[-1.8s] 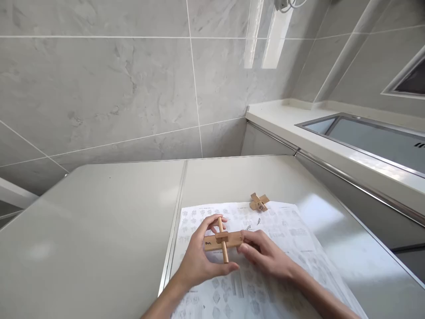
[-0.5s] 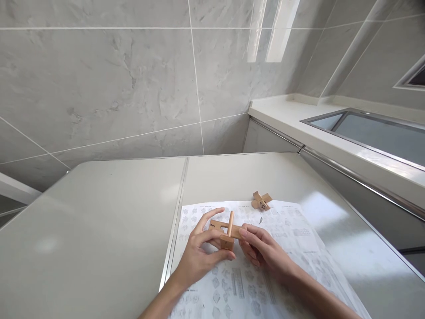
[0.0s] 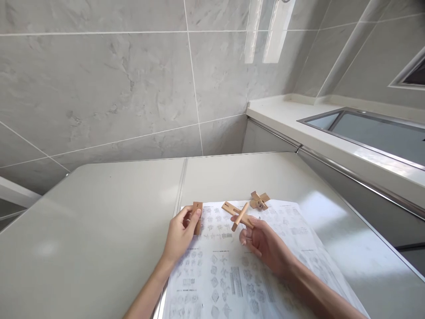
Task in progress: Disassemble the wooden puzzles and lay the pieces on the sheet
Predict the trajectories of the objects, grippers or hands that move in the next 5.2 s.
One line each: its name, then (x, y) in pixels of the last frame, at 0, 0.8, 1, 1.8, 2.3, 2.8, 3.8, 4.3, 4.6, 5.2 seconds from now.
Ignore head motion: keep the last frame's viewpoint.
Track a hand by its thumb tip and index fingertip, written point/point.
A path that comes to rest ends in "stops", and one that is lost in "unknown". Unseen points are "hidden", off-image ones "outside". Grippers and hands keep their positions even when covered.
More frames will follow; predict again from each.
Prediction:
flat wooden plank with notched slot: (197, 217) (195, 214) (194, 214) (189, 220) stops
flat wooden plank with notched slot: (238, 214) (232, 229) (230, 236) (231, 238) stops
flat wooden plank with closed slot: (240, 216) (236, 231) (234, 237) (232, 240) (237, 239) (240, 238) (243, 237) (242, 239) (244, 239) (243, 244)
left hand: (201, 210)/(202, 214) (197, 211)/(196, 213) (196, 211)/(194, 209) (220, 228)/(223, 233) (220, 227)/(220, 236) stops
right hand: (248, 216)/(236, 224) (243, 228)/(240, 244) (241, 233)/(247, 250) (243, 236)/(229, 219) (242, 232)/(232, 216) (243, 231)/(233, 218) (242, 227)/(234, 221) (242, 228)/(235, 222) (243, 229)/(235, 224) (242, 234)/(237, 236)

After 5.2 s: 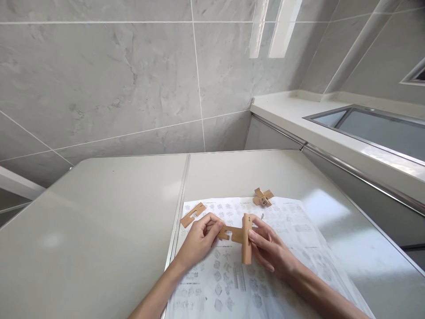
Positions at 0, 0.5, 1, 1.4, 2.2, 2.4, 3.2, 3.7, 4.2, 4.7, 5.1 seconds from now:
flat wooden plank with notched slot: (231, 233) (231, 231) (220, 218) (224, 225) (230, 232) (230, 230) (211, 215) (203, 208) stops
flat wooden plank with closed slot: (246, 238) (250, 235) (247, 228) (244, 234) (244, 238) (242, 237) (222, 223) (209, 213) stops
left hand: (224, 220)/(222, 231) (221, 218)/(219, 229) (213, 214)/(211, 223) (218, 222)/(218, 227) (227, 237)/(231, 235) (228, 236)/(231, 234) (220, 228)/(227, 215) (211, 216)/(201, 202) (211, 217)/(204, 201) (219, 232)/(229, 232) (220, 241)/(225, 249)
right hand: (246, 229)/(240, 230) (247, 226)/(242, 228) (246, 220)/(243, 210) (242, 222)/(243, 218) (244, 225)/(242, 222) (242, 226)/(240, 223) (240, 238)/(231, 227) (241, 237)/(231, 230) (241, 237)/(231, 231) (241, 227)/(237, 224) (254, 211)/(256, 196)

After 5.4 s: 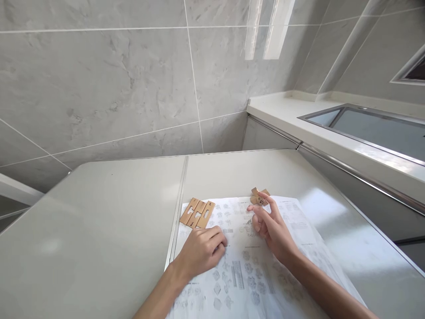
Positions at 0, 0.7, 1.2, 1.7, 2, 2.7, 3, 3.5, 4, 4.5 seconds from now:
small notched wooden block: (259, 197) (259, 196) (257, 197) (250, 199) (247, 202) (233, 213) (227, 223) (220, 222) (226, 242) (227, 243)
small notched wooden block: (259, 197) (259, 196) (257, 197) (250, 199) (247, 200) (231, 213) (226, 224) (220, 220) (227, 239) (228, 240)
small notched wooden block: (259, 197) (259, 196) (257, 197) (250, 199) (247, 202) (233, 213) (228, 222) (220, 222) (227, 241) (228, 242)
left hand: (218, 240)/(223, 249) (219, 240)/(224, 248) (218, 239)/(224, 248) (218, 240)/(224, 248) (219, 240)/(224, 248) (219, 229)/(222, 227) (224, 230)/(221, 213) (222, 229)/(217, 209) (229, 261)/(227, 221) (233, 267)/(227, 222)
right hand: (254, 206)/(257, 194) (255, 205)/(256, 193) (255, 207)/(255, 196) (251, 212)/(248, 202) (246, 220)/(242, 211) (239, 234)/(231, 232) (237, 249)/(225, 246) (237, 240)/(230, 231) (229, 254)/(236, 262) (228, 254)/(233, 257)

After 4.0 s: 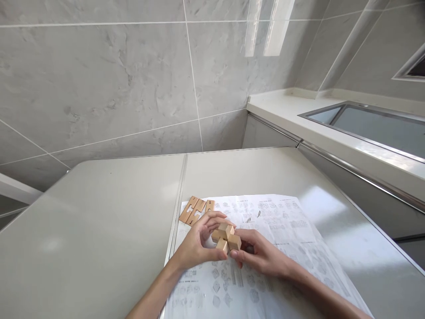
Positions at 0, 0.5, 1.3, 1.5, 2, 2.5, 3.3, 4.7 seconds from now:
small notched wooden block: (225, 240) (226, 241) (223, 231) (223, 232) (225, 235) (225, 236) (213, 224) hidden
small notched wooden block: (226, 237) (227, 239) (222, 223) (222, 223) (222, 224) (222, 222) (226, 214) (224, 227)
small notched wooden block: (226, 239) (227, 240) (224, 227) (224, 227) (224, 227) (226, 225) (229, 219) (230, 226)
left hand: (228, 260)/(226, 219) (232, 265)/(226, 221) (234, 244)/(220, 215) (234, 244)/(220, 215) (238, 250)/(227, 217) (233, 244)/(226, 216) (222, 229)/(221, 210) (222, 228)/(225, 223)
right hand: (228, 253)/(235, 260) (227, 253)/(233, 256) (232, 235)/(229, 231) (233, 235)/(229, 231) (234, 235)/(230, 233) (236, 229)/(232, 226) (238, 224)/(237, 223) (237, 233)/(234, 238)

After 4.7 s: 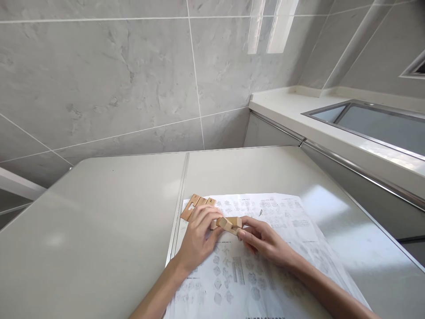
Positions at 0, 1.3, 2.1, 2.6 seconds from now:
small notched wooden block: (226, 225) (221, 222) (219, 230) (215, 229)
small notched wooden block: (232, 223) (237, 217) (229, 224) (222, 225)
left hand: (224, 226)/(227, 221) (222, 227)/(217, 232) (226, 236)/(216, 239) (189, 198)/(186, 205)
right hand: (239, 230)/(235, 236) (242, 224)/(249, 230) (235, 233)/(242, 238) (235, 235)/(225, 230)

